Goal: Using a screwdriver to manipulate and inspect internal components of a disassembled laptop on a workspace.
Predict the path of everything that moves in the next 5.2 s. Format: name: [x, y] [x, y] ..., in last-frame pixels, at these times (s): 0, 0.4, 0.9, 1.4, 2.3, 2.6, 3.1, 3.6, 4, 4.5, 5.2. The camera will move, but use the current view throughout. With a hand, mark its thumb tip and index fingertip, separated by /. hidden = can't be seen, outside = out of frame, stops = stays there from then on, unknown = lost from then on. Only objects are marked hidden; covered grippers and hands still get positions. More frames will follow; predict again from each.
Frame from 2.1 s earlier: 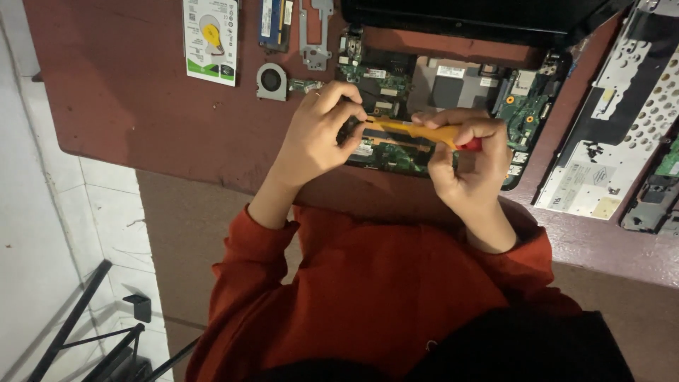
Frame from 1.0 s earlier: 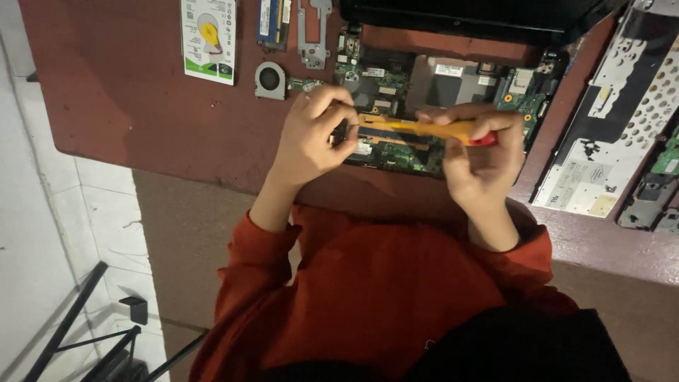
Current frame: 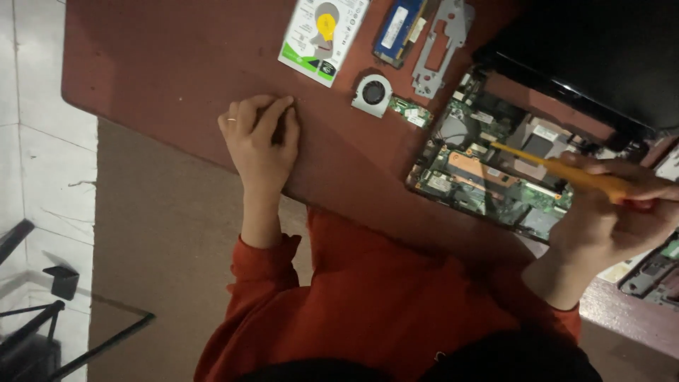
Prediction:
yellow screwdriver with red cap: [573, 176] [609, 214] [514, 205] [511, 201] [500, 203] [500, 207] [517, 197] [515, 212] [516, 208] [508, 206] [521, 200]
left hand: [290, 109]/[290, 97] [351, 137]/[358, 120] [445, 186]/[454, 169] [451, 190]/[457, 169] [454, 190]/[458, 169] [463, 177]/[487, 168] [487, 194]/[505, 175] [486, 193]/[498, 184] [491, 204]/[495, 179] [496, 200]/[497, 179] [485, 194]/[498, 188]
right hand: [598, 169]/[635, 182] [627, 223]/outside [502, 212]/[532, 216] [500, 209]/[525, 214] [488, 218]/[484, 219] [493, 225]/[503, 258] [496, 208]/[506, 183] [495, 233]/[506, 203] [498, 224]/[511, 198] [497, 209]/[502, 196] [529, 216]/[530, 186]

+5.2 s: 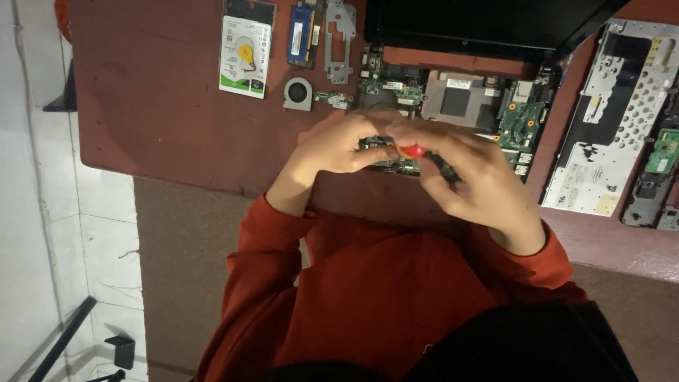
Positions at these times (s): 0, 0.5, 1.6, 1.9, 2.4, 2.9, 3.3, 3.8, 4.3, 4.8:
yellow screwdriver with red cap: [408, 151] [408, 147] [438, 149] [438, 139] [481, 115] [438, 135] [423, 153] [420, 167] [396, 160] [398, 173]
left hand: [398, 160]/[408, 151] [404, 163]/[417, 137] [388, 144]/[384, 144] [289, 134]/[286, 134] [229, 139]/[227, 131] [234, 136]/[223, 125] [290, 138]/[280, 128] [372, 159]/[360, 146] stops
right hand: [428, 165]/[403, 134] [418, 162]/[406, 132] [443, 158]/[450, 178] [462, 151]/[475, 157] [520, 121]/[505, 118] [452, 140]/[475, 111] [424, 166]/[443, 150] [404, 171]/[433, 174] [380, 164]/[404, 165] [387, 174]/[395, 186]

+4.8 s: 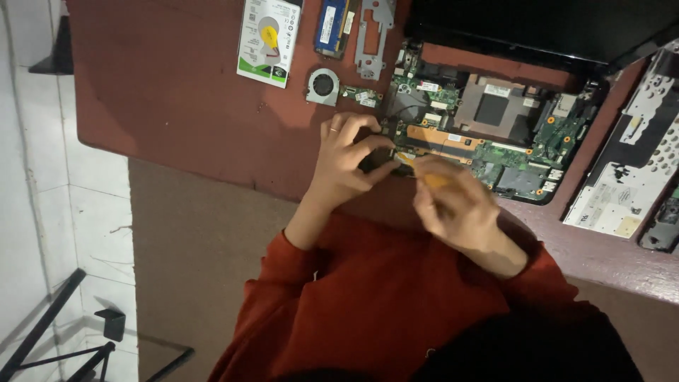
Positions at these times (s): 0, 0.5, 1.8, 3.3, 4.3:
left hand: [399, 162]/[390, 148] [399, 162]/[389, 148] [418, 188]/[408, 145] [424, 185]/[437, 162] [423, 177]/[435, 170]
right hand: [420, 179]/[426, 191] [419, 166]/[435, 176] [428, 196]/[416, 186] [424, 186]/[425, 170] [431, 188]/[426, 170]

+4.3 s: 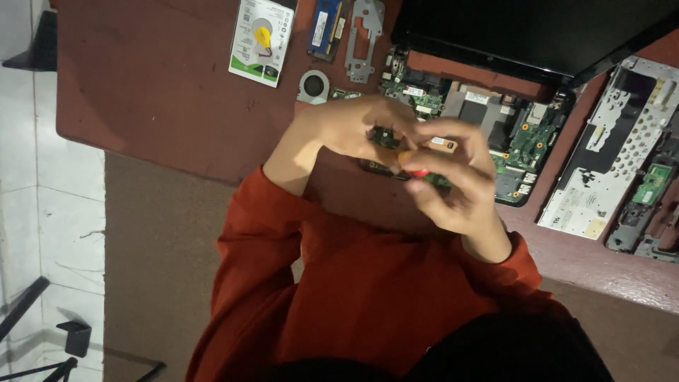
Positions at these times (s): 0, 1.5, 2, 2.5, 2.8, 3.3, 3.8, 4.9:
yellow screwdriver with red cap: [410, 162] [412, 154] [420, 158] [429, 166] [434, 165] [426, 158] [409, 153] [571, 179]
left hand: [401, 170]/[411, 163] [410, 165]/[408, 145] [400, 191]/[388, 137] [385, 165]/[379, 144] [388, 159]/[377, 147] [263, 127]/[266, 116] [231, 123]/[233, 113] [381, 145]/[382, 134]
right hand: [408, 178]/[403, 161] [419, 164]/[409, 140] [427, 171]/[427, 155] [425, 160]/[429, 157] [438, 164]/[448, 166] [427, 155]/[451, 151] [413, 146]/[433, 141] [571, 162]/[598, 135]

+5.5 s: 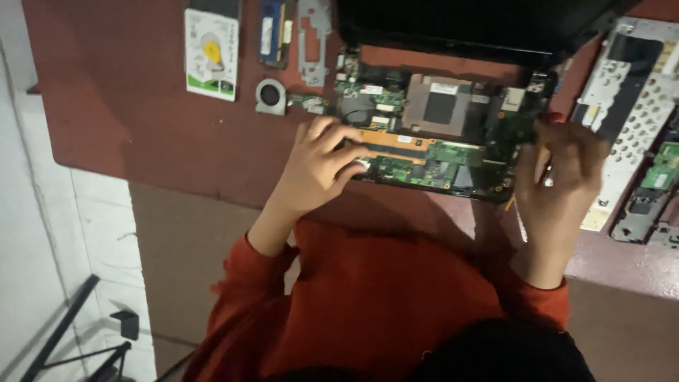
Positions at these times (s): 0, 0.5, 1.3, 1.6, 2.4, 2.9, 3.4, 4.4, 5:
small wireless card with white label: [361, 164] [360, 161] [259, 152] [230, 130] [224, 128] stops
copper heatsink with black strip: [394, 146] [394, 146] [394, 146] [394, 146] [384, 145] [391, 146] [306, 170] [293, 140] [292, 145]
left hand: [369, 165]/[367, 156] [365, 161]/[365, 159] [287, 182]/[262, 153] [266, 162]/[234, 131] [364, 169]/[359, 130] [379, 149]/[367, 124] [292, 183]/[281, 159] [303, 175]/[273, 142] [293, 161]/[268, 129]
right hand: [529, 142]/[536, 126] [421, 161]/[417, 148] [425, 158]/[422, 145] [427, 160]/[425, 149] [440, 162]/[441, 152] [444, 161]/[442, 154] [444, 162]/[440, 156] [447, 166]/[445, 155] [455, 167]/[448, 157]

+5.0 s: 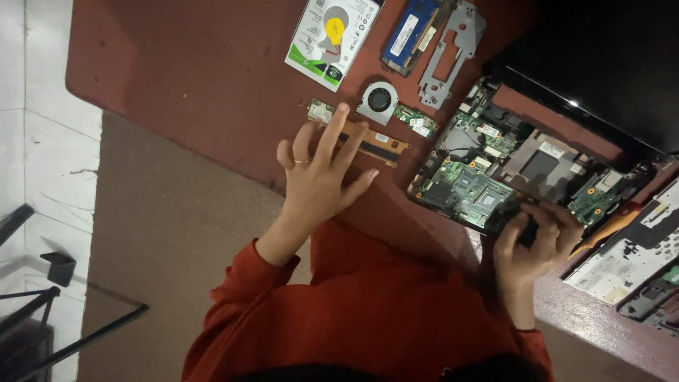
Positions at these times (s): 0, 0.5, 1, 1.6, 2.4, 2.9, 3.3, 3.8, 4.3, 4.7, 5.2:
yellow screwdriver with red cap: [605, 231] [605, 231] [605, 231] [605, 231] [588, 232] [633, 255] [611, 177] [593, 158] [553, 163] [540, 191] [561, 212]
copper heatsink with black strip: [372, 144] [373, 144] [368, 145] [366, 136] [359, 137] stops
left hand: [376, 163]/[363, 122] [369, 150]/[350, 109] [367, 141]/[349, 106] [374, 143]/[376, 119] [479, 201]/[482, 161] [485, 182]/[490, 137] [482, 169]/[504, 132] [474, 161]/[494, 125] [486, 162]/[499, 130] [466, 158]/[523, 137] [536, 159]/[539, 144]
right hand: [528, 215]/[529, 206] [526, 218]/[530, 208] [526, 218]/[529, 208] [590, 240]/[604, 228] [574, 233]/[634, 227] [620, 263]/outside [562, 169]/outside [552, 150]/[655, 165] [529, 172]/[539, 172] [508, 201]/[515, 207] [536, 213]/[550, 207]

